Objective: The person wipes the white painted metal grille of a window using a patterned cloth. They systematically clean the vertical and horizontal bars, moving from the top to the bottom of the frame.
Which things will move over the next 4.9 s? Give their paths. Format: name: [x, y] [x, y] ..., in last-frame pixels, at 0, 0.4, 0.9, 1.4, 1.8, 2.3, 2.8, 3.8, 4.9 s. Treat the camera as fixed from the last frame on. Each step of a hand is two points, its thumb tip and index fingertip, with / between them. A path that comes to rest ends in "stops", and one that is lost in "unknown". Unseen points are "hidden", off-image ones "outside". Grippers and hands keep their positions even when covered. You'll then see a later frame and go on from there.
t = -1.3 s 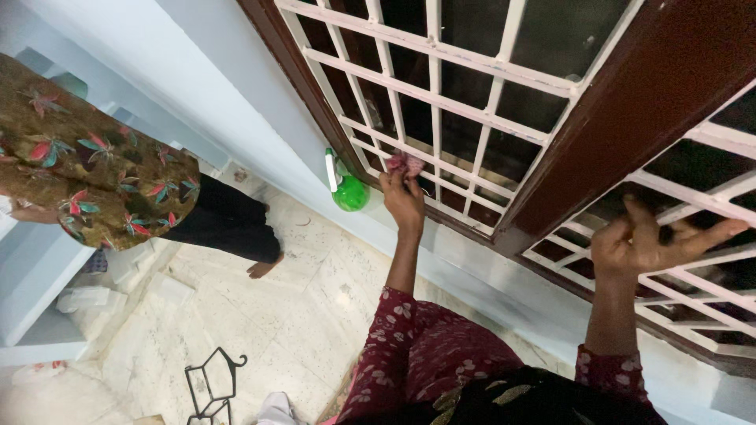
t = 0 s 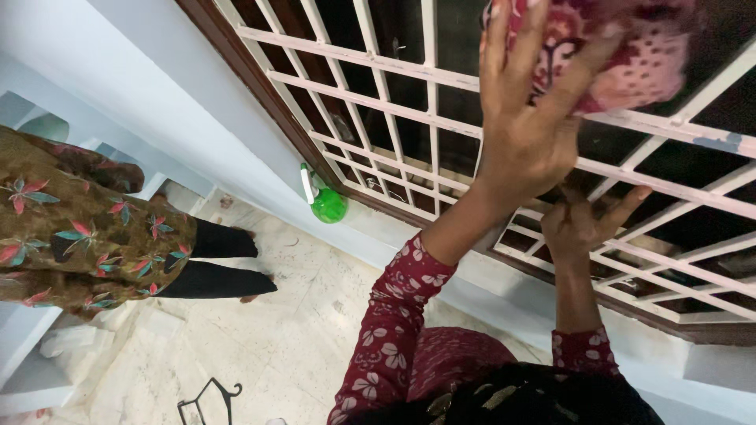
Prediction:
pink patterned cloth: [602, 53] [542, 137] [496, 219] [476, 251] [426, 214] [320, 139] [338, 149] [444, 203] [410, 188]
left hand: [545, 88]/[582, 50] [555, 166]/[559, 147] [501, 230]/[502, 229] [470, 264]/[475, 261] [410, 218]/[407, 209] [311, 146]/[300, 141] [344, 158]/[338, 148] [444, 214]/[443, 200] [416, 209]/[413, 186]
right hand: [577, 196]/[569, 183] [577, 197]/[570, 189] [583, 193]/[572, 181] [581, 190]/[567, 180] [577, 190]/[566, 183] [576, 193]/[569, 197] [574, 195]/[566, 198] [575, 195]/[568, 194] [579, 203]/[577, 203]

